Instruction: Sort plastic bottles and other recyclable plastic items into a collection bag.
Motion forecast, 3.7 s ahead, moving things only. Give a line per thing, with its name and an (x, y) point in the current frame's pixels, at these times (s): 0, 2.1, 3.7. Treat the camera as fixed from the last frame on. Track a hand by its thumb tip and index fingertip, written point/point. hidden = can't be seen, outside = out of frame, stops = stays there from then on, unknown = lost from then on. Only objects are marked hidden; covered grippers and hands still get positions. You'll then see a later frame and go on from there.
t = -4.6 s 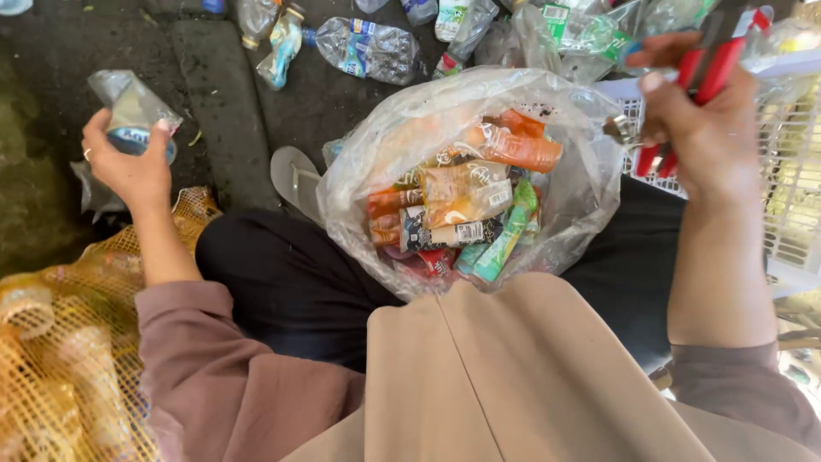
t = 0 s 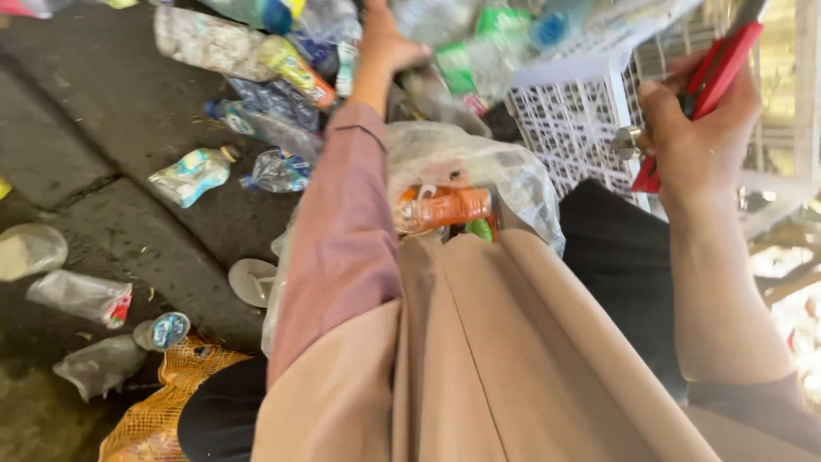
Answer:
red utility knife: (712, 80) (667, 108) (653, 91)
right hand: (651, 91)/(681, 68) (632, 94)/(651, 97) (614, 93)/(643, 93)

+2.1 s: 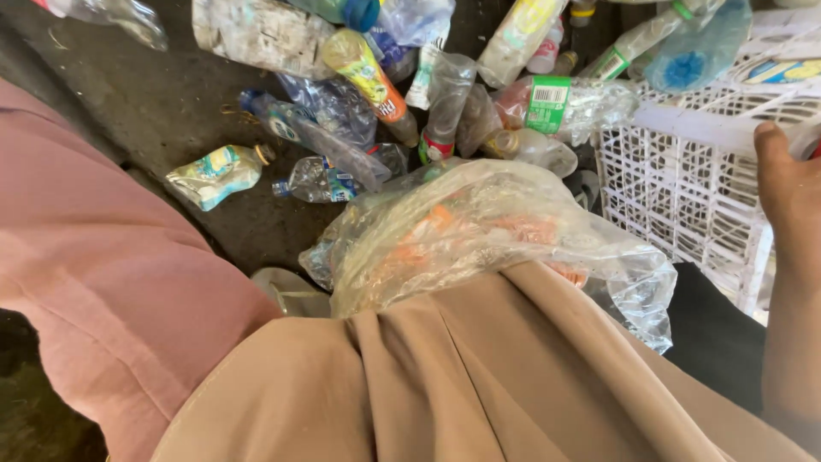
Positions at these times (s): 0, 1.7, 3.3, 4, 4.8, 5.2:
red utility knife: (815, 149) (804, 129) (767, 109) (738, 113) (729, 102) (736, 92)
large clear bottle with yellow neck ring: hidden hidden outside (344, 26) (449, 80) (449, 80)
clear cup with green lid and straw: hidden hidden (431, 15) (431, 15) (252, 52) (31, 282)
large Aqua bottle with blue label: hidden (47, 17) (12, 32) stops
right hand: (775, 128)/(795, 133) (752, 123)/(788, 128) (718, 108)/(772, 108) (694, 111)/(748, 113) (682, 110)/(731, 114) (692, 96)/(739, 99)

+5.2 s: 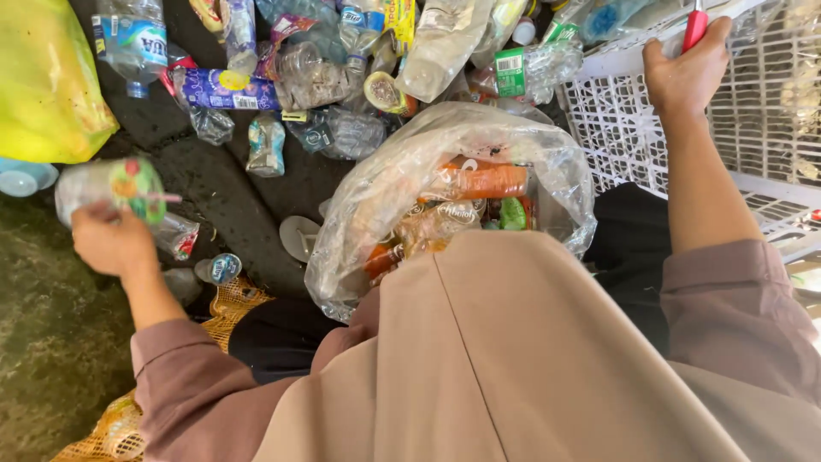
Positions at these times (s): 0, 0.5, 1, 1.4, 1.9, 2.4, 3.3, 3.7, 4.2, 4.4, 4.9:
red utility knife: (695, 26) (692, 25) (697, 19) (703, 19) (700, 18) (693, 20) (689, 10) outside outside (691, 5) (529, 228)
large clear bottle with yellow neck ring: (443, 45) (443, 45) (443, 45) (443, 45) (443, 45) (439, 12) (292, 83) stops
clear cup with green lid and straw: (113, 193) (99, 226) stops
bottle with green, yellow and teal label: hidden hidden hidden hidden hidden hidden hidden outside outside (343, 94) (475, 242)
crushed blue-tinted bottle: (298, 13) (298, 13) (297, 13) (295, 8) (292, 16) outside outside hidden hidden hidden hidden
left hand: (132, 204)/(96, 202) (368, 41)/(366, 28) (304, 45)/(297, 19) (327, 59)/(313, 48) (348, 64)/(336, 41) (423, 58)/(406, 9) (375, 1)/outside outside (326, 57)/(309, 23) (367, 185)/(345, 144) (489, 290)/(477, 266)
right hand: (657, 36)/(698, 30) (652, 40)/(689, 34) (655, 31)/(693, 25) (661, 32)/(701, 23) (659, 28)/(698, 23) (656, 28)/(692, 16) (650, 18)/(695, 13) (661, 9)/(711, 2) (608, 8)/(669, 8) (672, 5)/(701, 9) (493, 256)/(507, 214)

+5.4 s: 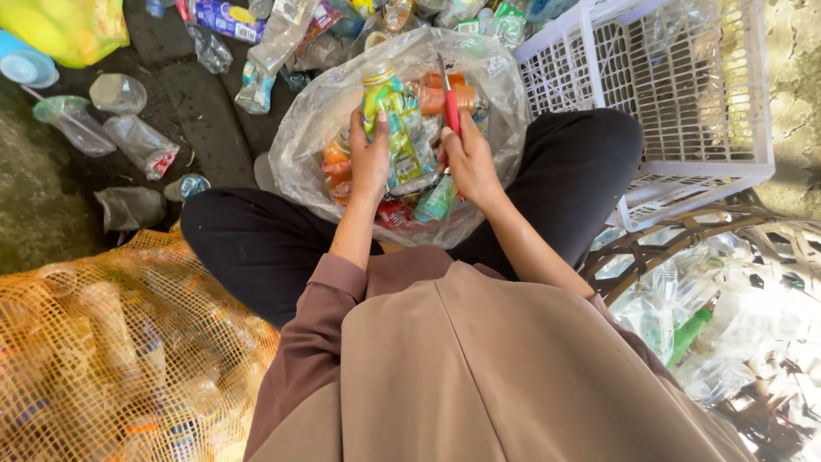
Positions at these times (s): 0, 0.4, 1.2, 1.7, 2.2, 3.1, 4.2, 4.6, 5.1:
red utility knife: (452, 109) (430, 138) (423, 146) (422, 146) (419, 147) (418, 154) (416, 152) (411, 171) (418, 154)
bottle with green, yellow and teal label: (396, 128) (399, 137) (403, 146) (400, 150) stops
left hand: (383, 118)/(377, 106) (382, 119)/(386, 120) (388, 118)/(373, 115) (389, 119)/(371, 116) (387, 122)/(375, 124) (382, 127)/(375, 134) stops
right hand: (446, 130)/(438, 123) (433, 158)/(429, 149) (425, 169)/(428, 149) (424, 168)/(427, 152) (419, 171)/(426, 158) (419, 168)/(422, 161) (416, 175)/(426, 158) (416, 191)/(425, 172) (421, 176)/(428, 164)

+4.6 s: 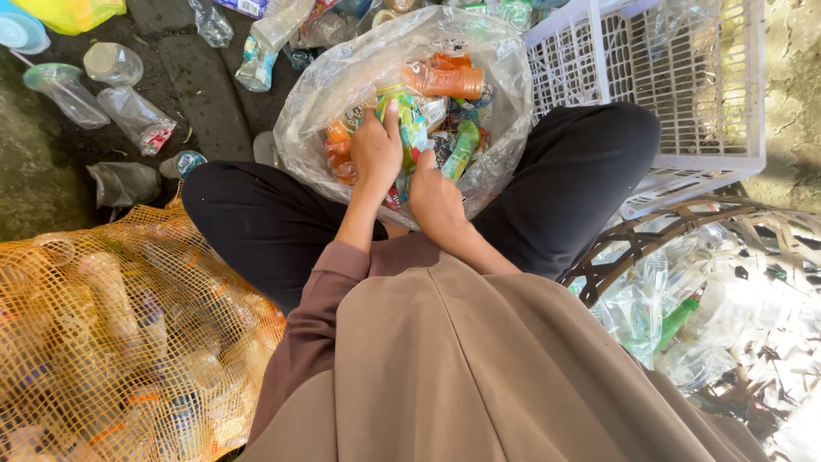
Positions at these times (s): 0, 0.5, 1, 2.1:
red utility knife: (417, 154) (427, 135) (417, 135) (420, 138)
bottle with green, yellow and teal label: (404, 132) (402, 132) (399, 125) (380, 77)
left hand: (395, 103)/(382, 118) (389, 94)/(379, 116) (388, 90)/(380, 108) (373, 37)/(349, 39)
right hand: (421, 174)/(431, 155) (429, 159)/(436, 147) stops

